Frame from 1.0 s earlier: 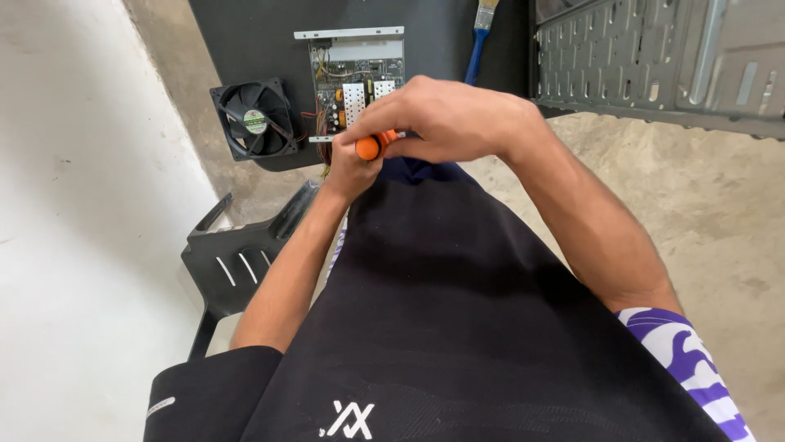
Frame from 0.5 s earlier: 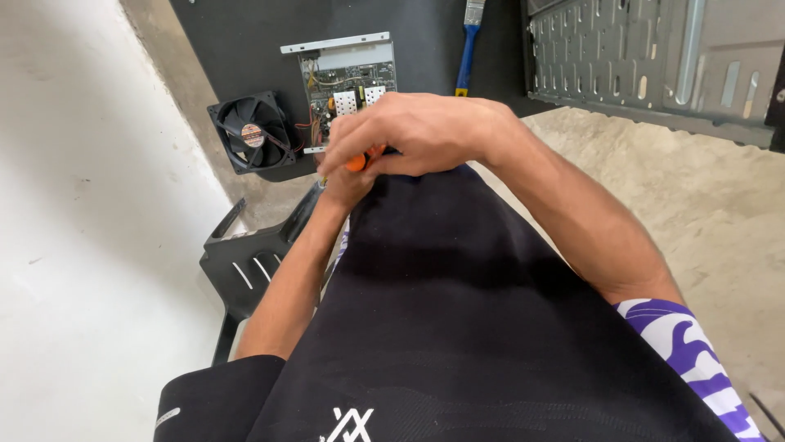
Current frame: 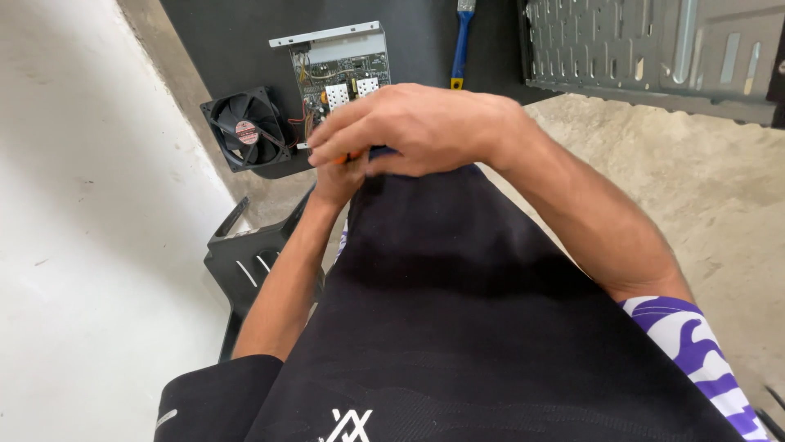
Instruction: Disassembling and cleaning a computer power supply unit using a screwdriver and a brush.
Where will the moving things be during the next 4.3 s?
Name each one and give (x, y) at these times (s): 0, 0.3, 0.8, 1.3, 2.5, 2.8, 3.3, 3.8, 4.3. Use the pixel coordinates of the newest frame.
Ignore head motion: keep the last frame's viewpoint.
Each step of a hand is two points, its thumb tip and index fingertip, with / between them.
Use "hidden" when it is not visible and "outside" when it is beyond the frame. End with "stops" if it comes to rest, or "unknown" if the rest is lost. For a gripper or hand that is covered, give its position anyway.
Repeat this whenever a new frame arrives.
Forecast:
orange-handled screwdriver: (347, 157) (361, 151) hidden hidden hidden hidden hidden hidden (359, 125)
open power supply unit: (342, 85) (344, 84) (343, 80) (341, 77) (345, 79) (345, 79) (343, 78) (351, 75) (353, 72)
left hand: (365, 150)/(350, 135) (356, 168)/(343, 156) (357, 175)/(344, 166) (356, 174)/(344, 169) (355, 168)/(344, 171) (356, 169)/(345, 173) (353, 173)/(342, 180) (370, 138)/(359, 149) (374, 127)/(363, 141)
right hand: (360, 178)/(312, 162) (355, 137)/(355, 136) (351, 131)/(359, 147) (350, 130)/(346, 134) (376, 122)/(381, 134) (379, 132)/(371, 150) (365, 122)/(368, 138) (362, 132)/(368, 141) (350, 120)/(374, 118)

